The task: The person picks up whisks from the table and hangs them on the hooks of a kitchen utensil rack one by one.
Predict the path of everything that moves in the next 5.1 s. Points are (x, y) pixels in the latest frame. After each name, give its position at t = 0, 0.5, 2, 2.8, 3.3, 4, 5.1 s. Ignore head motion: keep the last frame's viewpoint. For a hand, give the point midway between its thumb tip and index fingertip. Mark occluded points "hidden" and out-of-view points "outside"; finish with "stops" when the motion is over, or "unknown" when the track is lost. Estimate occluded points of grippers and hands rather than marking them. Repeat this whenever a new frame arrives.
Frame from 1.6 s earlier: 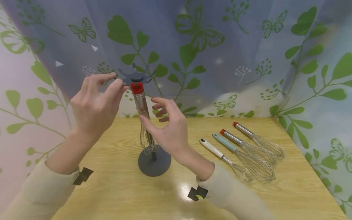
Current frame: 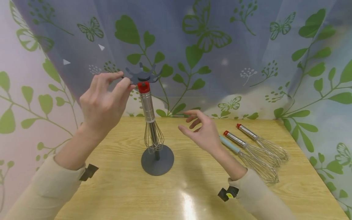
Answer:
right hand: (181, 120) (186, 122) (202, 133) (210, 137) (211, 140) (209, 143) (209, 147)

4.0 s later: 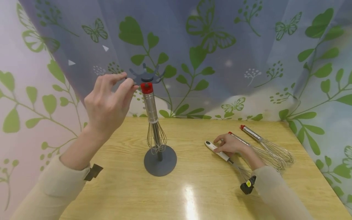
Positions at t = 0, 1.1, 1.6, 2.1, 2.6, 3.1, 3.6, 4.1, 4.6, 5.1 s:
white-handled small whisk: (228, 159) (229, 160) (228, 159) (225, 155) (221, 153) (217, 151) (213, 149) (210, 148) (208, 148) (205, 146)
right hand: (212, 145) (212, 148) (212, 147) (210, 142) (207, 138) (204, 136) (201, 135) (199, 133) (197, 131) (196, 129)

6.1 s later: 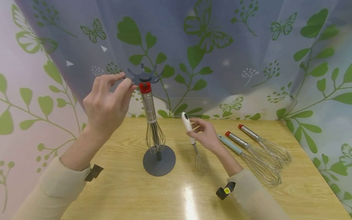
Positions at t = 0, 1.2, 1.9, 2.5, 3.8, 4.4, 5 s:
white-handled small whisk: (194, 142) (182, 136) (178, 132) (174, 128) (170, 116) stops
right hand: (187, 126) (179, 119) (175, 115) (172, 111) (169, 98) (170, 96) (169, 95)

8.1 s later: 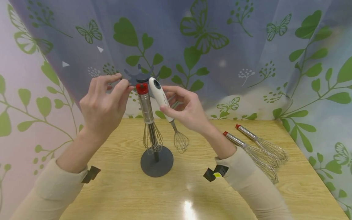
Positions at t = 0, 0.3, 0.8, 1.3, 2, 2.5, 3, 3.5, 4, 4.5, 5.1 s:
right hand: (163, 100) (162, 100) (161, 101) (161, 100) (161, 99) (162, 100) (163, 100) (164, 96) (166, 94) (166, 82) (158, 78)

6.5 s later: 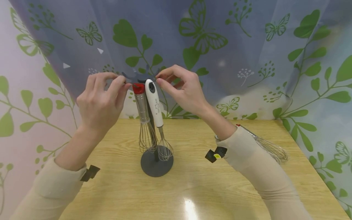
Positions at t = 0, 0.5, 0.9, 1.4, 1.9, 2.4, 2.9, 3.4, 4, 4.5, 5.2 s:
right hand: (159, 82) (160, 84) (159, 86) (159, 86) (160, 86) (161, 86) (163, 86) (174, 94) (188, 103) (199, 111) (207, 119)

